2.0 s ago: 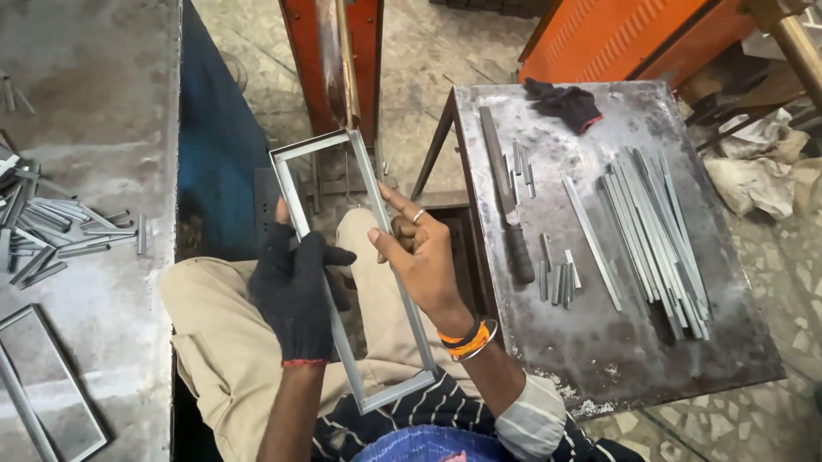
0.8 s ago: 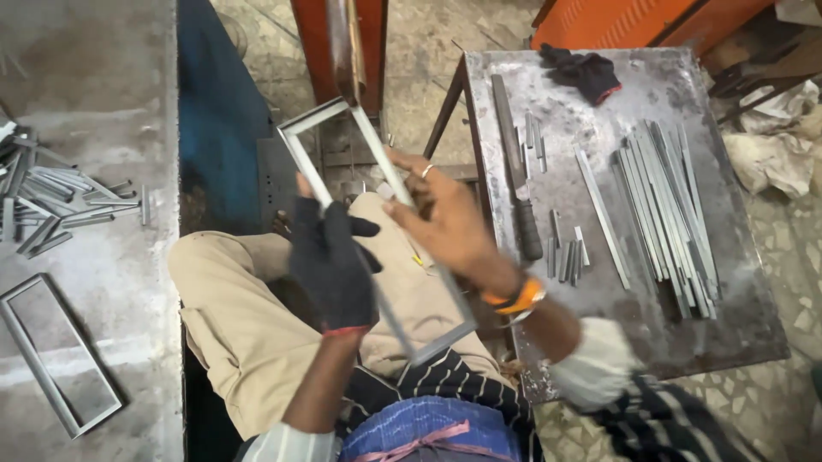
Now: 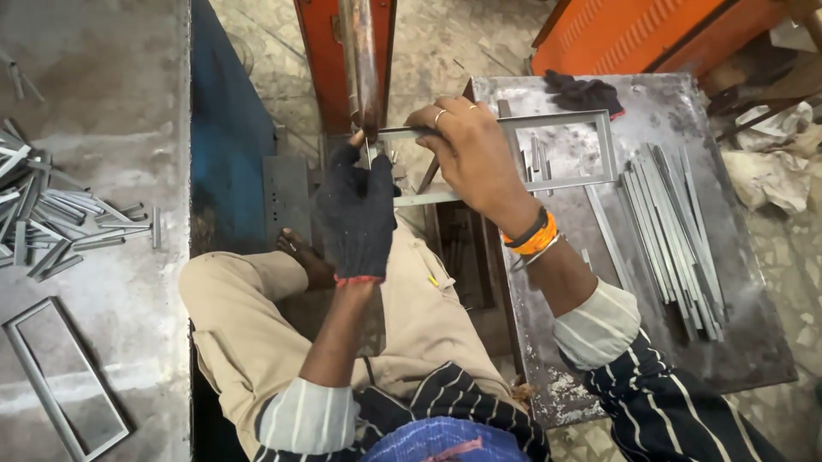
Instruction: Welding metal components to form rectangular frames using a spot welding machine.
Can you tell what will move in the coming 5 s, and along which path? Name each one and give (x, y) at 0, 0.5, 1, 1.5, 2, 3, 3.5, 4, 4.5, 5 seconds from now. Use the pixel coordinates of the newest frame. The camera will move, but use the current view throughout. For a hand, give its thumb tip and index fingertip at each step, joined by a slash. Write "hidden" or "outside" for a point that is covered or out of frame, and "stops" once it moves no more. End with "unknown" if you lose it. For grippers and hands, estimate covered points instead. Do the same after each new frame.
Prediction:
rectangular metal frame: (495, 157) (494, 156) (488, 160) (427, 220) (326, 244) (256, 227) (252, 228) (269, 225) (196, 249) (65, 320)
left hand: (388, 164)/(363, 134) (381, 158)/(365, 136) (376, 166)/(329, 134) (354, 196)/(369, 177) (378, 184)/(389, 177) (244, 153)/(284, 211) (239, 141)/(280, 203) (249, 148)/(288, 210) (237, 192)/(257, 227) (86, 369)/(68, 365)
right hand: (422, 139)/(414, 124) (424, 139)/(413, 124) (421, 140)/(409, 122) (377, 191)/(346, 172) (435, 175)/(443, 149) (387, 182)/(390, 150) (382, 166)/(382, 139) (391, 172)/(402, 123) (362, 245)/(369, 217) (395, 285)/(395, 270)

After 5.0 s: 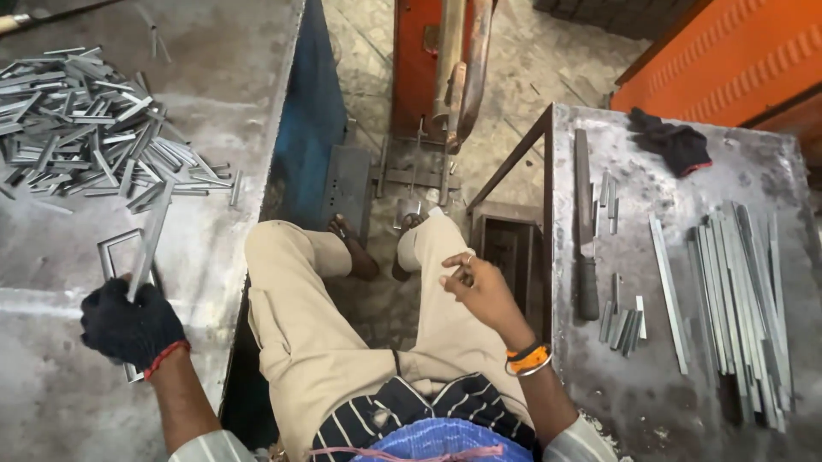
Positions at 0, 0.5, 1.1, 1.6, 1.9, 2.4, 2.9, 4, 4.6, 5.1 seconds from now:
rectangular metal frame: (148, 246) hidden hidden hidden hidden hidden hidden (170, 250) stops
long metal strip: (668, 295) (668, 295) (666, 253) (665, 268) (644, 257) (557, 233) (562, 225) (381, 178) (362, 136) (365, 123)
short metal strip: hidden hidden hidden hidden hidden hidden (618, 265) (463, 176) (450, 142) (457, 134)
left hand: (155, 293)/(142, 286) (353, 205)/(343, 202) (518, 232)/(511, 222) (526, 238)/(519, 227) (549, 226)/(546, 215) (470, 184)/(478, 175) (493, 219)/(483, 209) (417, 179)/(415, 167) (407, 139)/(404, 129) (411, 143)/(408, 134)
right hand: (441, 282)/(444, 268) (511, 260)/(517, 250) (654, 267)/(669, 270) (670, 277)/(685, 279) (632, 259)/(631, 256) (620, 279)/(621, 279) (621, 254)/(626, 259) (457, 184)/(462, 157) (448, 145)/(453, 122) (452, 149)/(495, 90)

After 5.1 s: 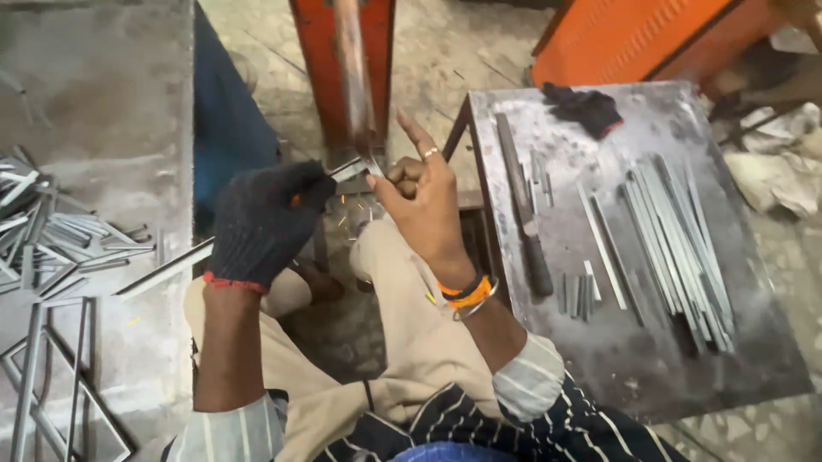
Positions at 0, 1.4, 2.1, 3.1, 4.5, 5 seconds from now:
rectangular metal frame: hidden (579, 277) (497, 221) (472, 173) (480, 180) (474, 165)
short metal strip: hidden (489, 254) (484, 229) (353, 183) (357, 193) (351, 171)
left hand: (330, 191)/(326, 182) (505, 255)/(501, 241) (488, 254)/(482, 232) (359, 198)/(350, 165) (361, 201)/(353, 169) (356, 189)/(350, 173)
right hand: (374, 187)/(403, 120) (562, 265)/(577, 259) (490, 234)/(491, 234) (419, 180)/(422, 156) (425, 179)/(431, 160) (421, 170)/(427, 153)

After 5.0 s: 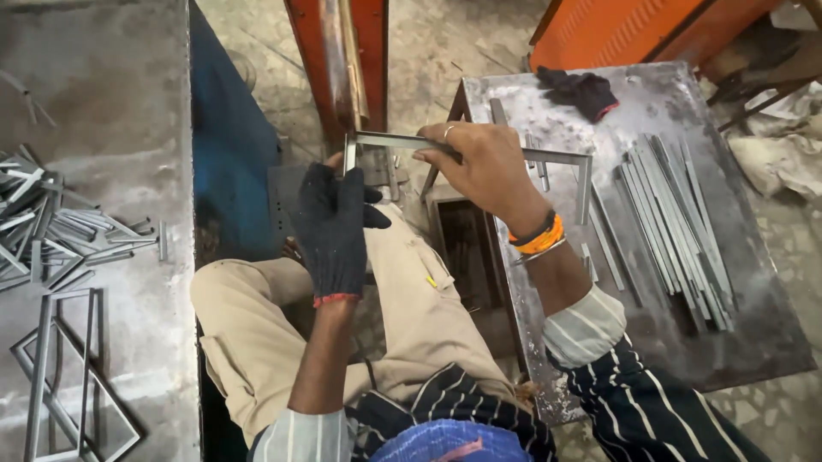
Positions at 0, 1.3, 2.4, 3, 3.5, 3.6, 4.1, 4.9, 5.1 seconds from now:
rectangular metal frame: (473, 149) (461, 203) (461, 232) (386, 265) (376, 270) (376, 270) (374, 266) (426, 235) (484, 157)
long metal strip: (616, 246) (616, 246) (602, 200) (426, 252) (413, 255) (413, 255) (411, 251) hidden hidden
left hand: (355, 176)/(349, 160) (461, 194)/(474, 192) (468, 208)/(453, 181) (349, 250)/(316, 209) (339, 251)/(312, 208) (338, 249)/(311, 208) (335, 243)/(311, 204) (390, 256)/(342, 221) (425, 253)/(415, 239)
right hand: (420, 155)/(425, 138) (519, 189)/(496, 205) (592, 189)/(624, 158) (409, 238)/(410, 192) (394, 235)/(394, 190) (394, 233)/(394, 189) (394, 232)/(393, 186) (426, 214)/(421, 160) (430, 174)/(419, 120)

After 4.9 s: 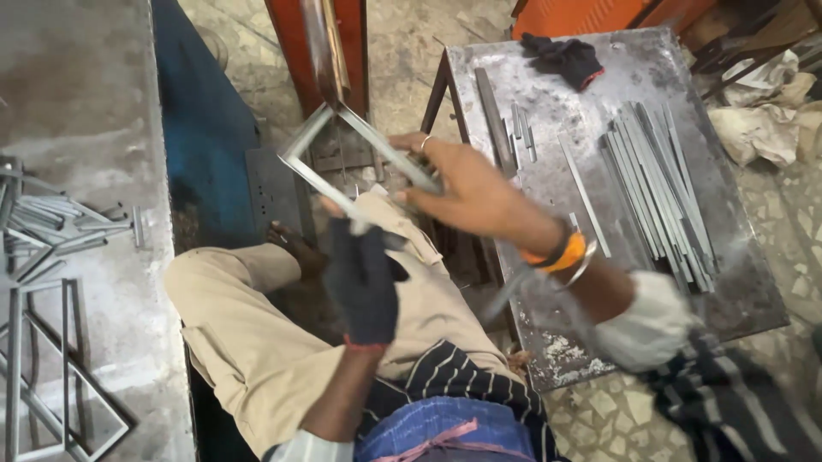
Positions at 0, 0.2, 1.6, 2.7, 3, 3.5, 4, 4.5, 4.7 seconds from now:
rectangular metal frame: (405, 212) (459, 128) (455, 165) (331, 247) (311, 241) (253, 250) (222, 236) (212, 217) (212, 215)
left hand: (368, 234)/(317, 200) (404, 230)/(394, 216) (342, 158)/(318, 132) (395, 190)/(401, 175) (365, 186)/(375, 169) (243, 178)/(292, 225) (212, 156)/(262, 205) (206, 150)/(257, 198) (224, 163)/(267, 197)
right hand: (404, 189)/(396, 133) (407, 147)/(391, 90) (399, 142)/(380, 124) (427, 163)/(434, 135) (430, 194)/(430, 163) (378, 209)/(382, 175) (357, 182)/(360, 148) (345, 151)/(346, 121) (344, 149)/(345, 120)

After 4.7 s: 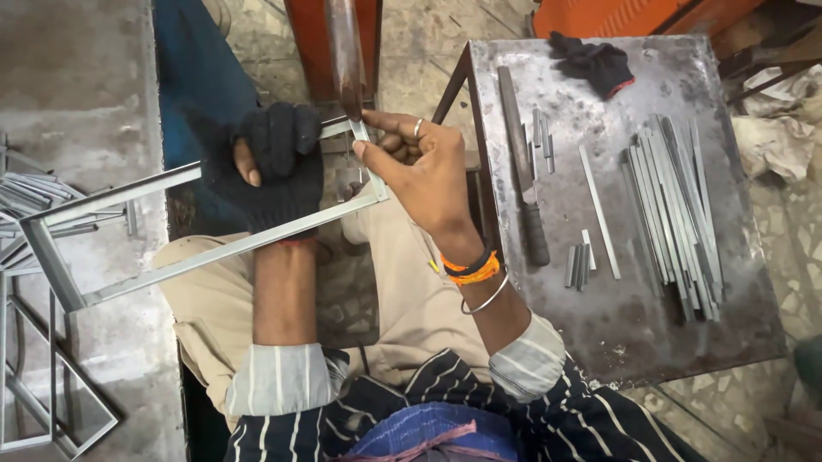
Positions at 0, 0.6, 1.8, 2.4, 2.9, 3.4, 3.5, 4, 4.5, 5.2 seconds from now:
rectangular metal frame: (208, 213) hidden (28, 348) stops
long metal strip: (600, 212) (600, 212) (600, 212) (616, 209) (615, 203) (635, 204) (633, 211) (625, 211) (578, 201) (402, 264)
short metal strip: hidden hidden (579, 257) (579, 257) (579, 257) (579, 257) (580, 256) (586, 249) (579, 251) (433, 192)
left hand: (225, 154)/(270, 193) (238, 172)/(246, 182) (132, 294)/(122, 292) (469, 228)/(462, 213) (484, 233)/(481, 219) (503, 230)/(501, 217) (500, 214)/(499, 204) (484, 177)/(490, 160) (477, 190)/(471, 176) (391, 203)/(385, 193)
right hand: (360, 148)/(363, 115) (363, 146)/(391, 93) (347, 269)/(352, 255) (589, 212)/(592, 214) (599, 218)/(602, 220) (607, 200)/(610, 203) (589, 202)/(590, 204) (591, 226)/(596, 226) (589, 240)/(591, 243) (446, 218)/(445, 180)

